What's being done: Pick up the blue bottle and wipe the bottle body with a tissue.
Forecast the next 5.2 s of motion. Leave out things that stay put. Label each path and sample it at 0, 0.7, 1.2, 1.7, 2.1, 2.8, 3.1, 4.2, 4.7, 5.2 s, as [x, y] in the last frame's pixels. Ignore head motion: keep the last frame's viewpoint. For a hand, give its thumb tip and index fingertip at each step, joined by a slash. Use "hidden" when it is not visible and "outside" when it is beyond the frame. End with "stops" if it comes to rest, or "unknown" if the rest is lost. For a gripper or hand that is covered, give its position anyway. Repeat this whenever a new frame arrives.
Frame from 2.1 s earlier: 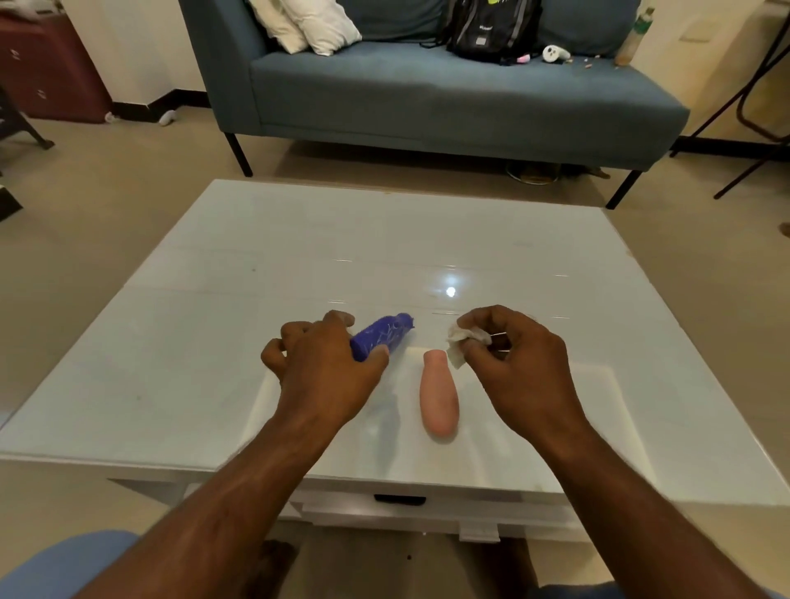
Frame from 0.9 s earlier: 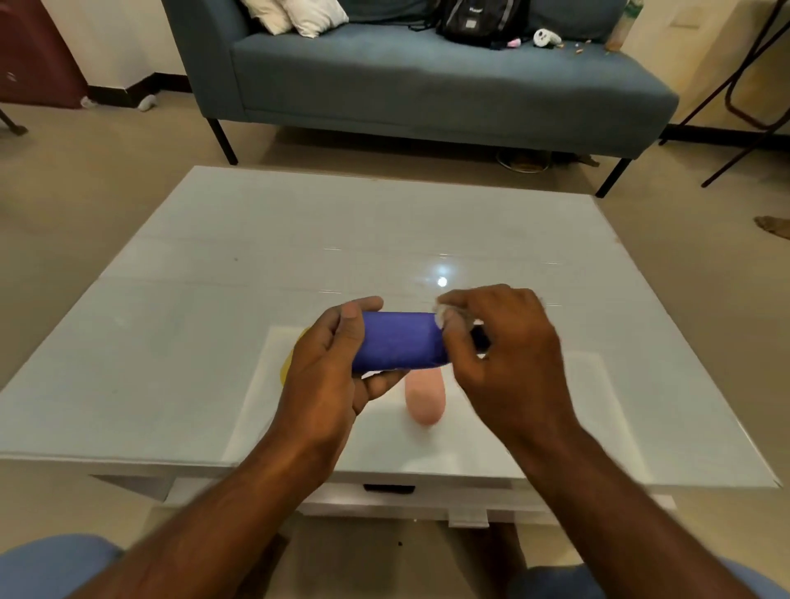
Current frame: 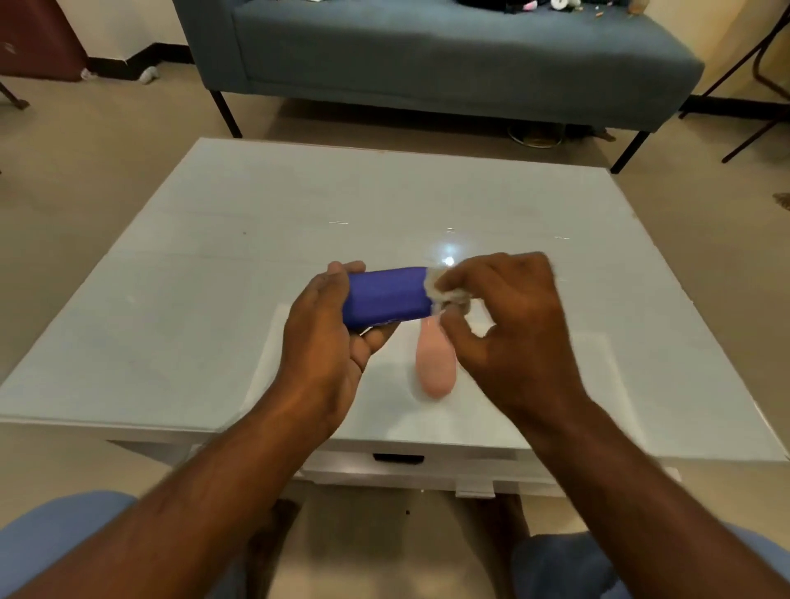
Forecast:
blue bottle: [397, 296] [452, 291] [432, 292] [425, 281] [413, 283] [417, 301] [431, 305] [415, 300] [429, 304] [447, 301]
crumpled white tissue: [442, 290] hidden hidden [520, 246] [393, 349] [438, 313] [488, 274] [450, 289] [484, 287] [516, 275]
left hand: [349, 275]/[359, 268] [366, 280]/[405, 289] [385, 321]/[407, 332] [362, 286]/[392, 317] [373, 281]/[394, 313] [387, 295]/[398, 321] [404, 292]/[413, 323] [421, 326]/[409, 282] [421, 339]/[410, 287] [420, 336]/[413, 275]
right hand: [452, 309]/[452, 286] [439, 315]/[449, 284] [473, 278]/[466, 260] [529, 245]/[538, 235] [391, 356]/[395, 343] [443, 320]/[448, 309] [487, 277]/[492, 264] [462, 303]/[454, 280] [487, 291]/[481, 275] [511, 269]/[513, 252]

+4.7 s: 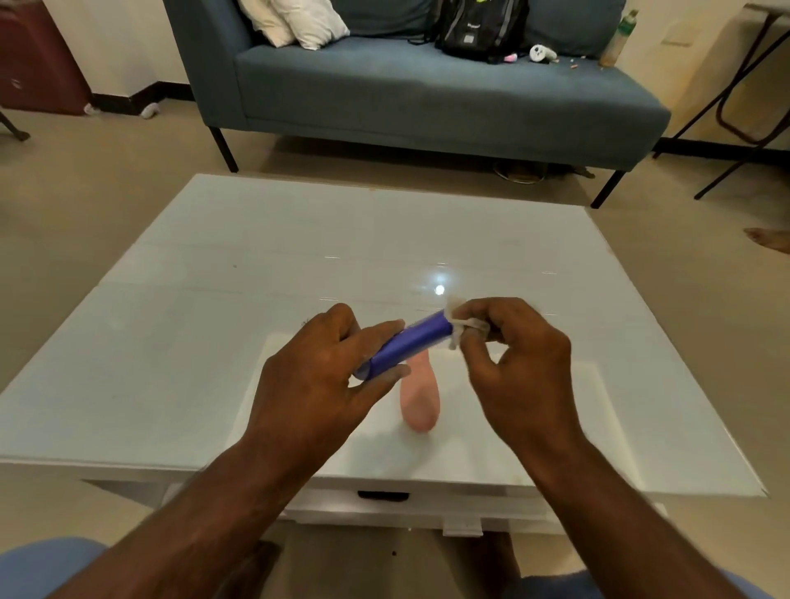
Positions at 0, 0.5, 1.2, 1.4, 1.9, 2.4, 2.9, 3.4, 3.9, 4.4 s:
blue bottle: [410, 341] [427, 338] [411, 327] [430, 315] [394, 349] [413, 326] [409, 316] [396, 323] [383, 342] [398, 338]
crumpled white tissue: [463, 325] [493, 313] [471, 318] [393, 349] [415, 344] [473, 327] [461, 321] [428, 323] [375, 377] [388, 372]
left hand: [402, 376]/[392, 324] [401, 373]/[394, 313] [370, 331]/[368, 302] [379, 336]/[382, 307] [416, 361]/[411, 314] [393, 336]/[385, 291] [381, 322]/[369, 291] [392, 333]/[396, 329] [367, 333]/[387, 362] [382, 336]/[399, 367]
right hand: [466, 328]/[459, 313] [488, 308]/[489, 291] [467, 320]/[466, 300] [408, 365]/[395, 329] [433, 348]/[418, 324] [480, 324]/[472, 302] [469, 328]/[466, 310] [431, 341]/[438, 315] [395, 380]/[385, 362] [402, 378]/[396, 358]

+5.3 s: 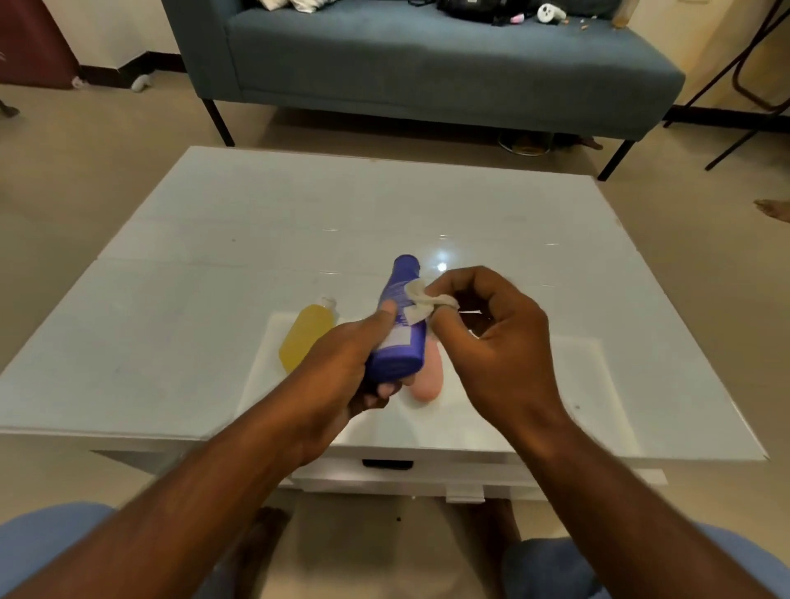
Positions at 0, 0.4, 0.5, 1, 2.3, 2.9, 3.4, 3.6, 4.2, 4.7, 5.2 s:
blue bottle: [399, 322] [373, 308] [364, 300] [357, 297] [410, 356] [387, 334] [409, 344] [385, 332] [389, 326] [401, 338] [389, 330]
crumpled white tissue: [423, 301] [426, 310] [433, 306] [440, 297] [421, 316] [400, 329] [453, 287] [408, 324] [419, 313] [415, 293] [415, 310]
left hand: [393, 304]/[404, 325] [384, 294]/[386, 297] [378, 285]/[382, 289] [381, 288]/[372, 280] [395, 304]/[437, 359] [355, 284]/[419, 327] [393, 309]/[425, 344] [375, 298]/[409, 334] [376, 297]/[414, 330] [396, 305]/[398, 314] [377, 299]/[383, 304]
right hand: [435, 307]/[435, 293] [431, 307]/[426, 298] [437, 298]/[431, 290] [449, 287]/[451, 290] [433, 316]/[432, 308] [407, 332]/[407, 314] [459, 283]/[462, 277] [419, 322]/[422, 311] [427, 318]/[432, 307] [435, 294]/[437, 286] [427, 305]/[424, 295]

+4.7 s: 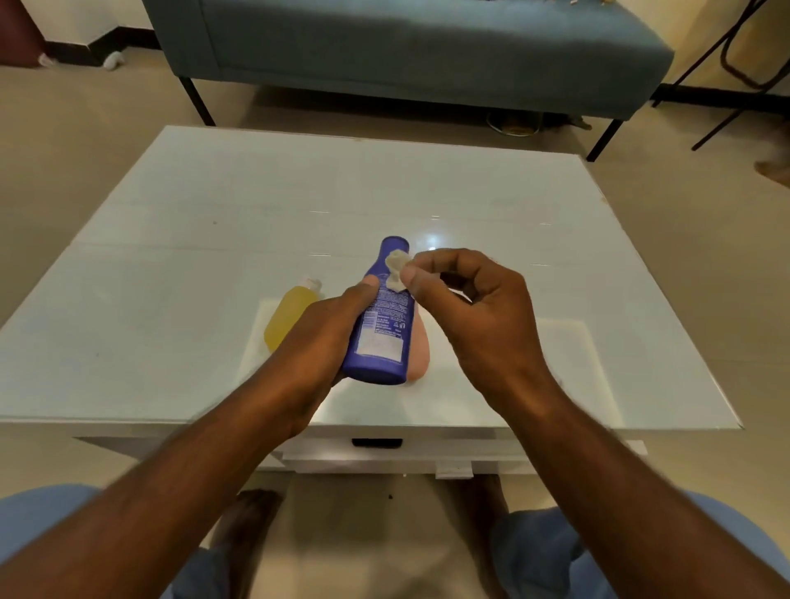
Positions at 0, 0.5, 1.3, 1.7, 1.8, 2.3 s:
blue bottle: [384, 316] [372, 309] [340, 282] [354, 282] [355, 295] [356, 328]
crumpled white tissue: [397, 270] [397, 287] [408, 281] [425, 276] [413, 298] [485, 337]
left hand: [378, 282]/[381, 292] [359, 277]/[366, 282] [353, 268]/[344, 264] [372, 283]/[358, 267] [372, 291]/[358, 281] [364, 318]/[325, 285]
right hand: [417, 271]/[419, 263] [408, 282]/[406, 273] [426, 276]/[425, 264] [441, 268]/[443, 265] [427, 286]/[428, 280] [507, 338]/[486, 329]

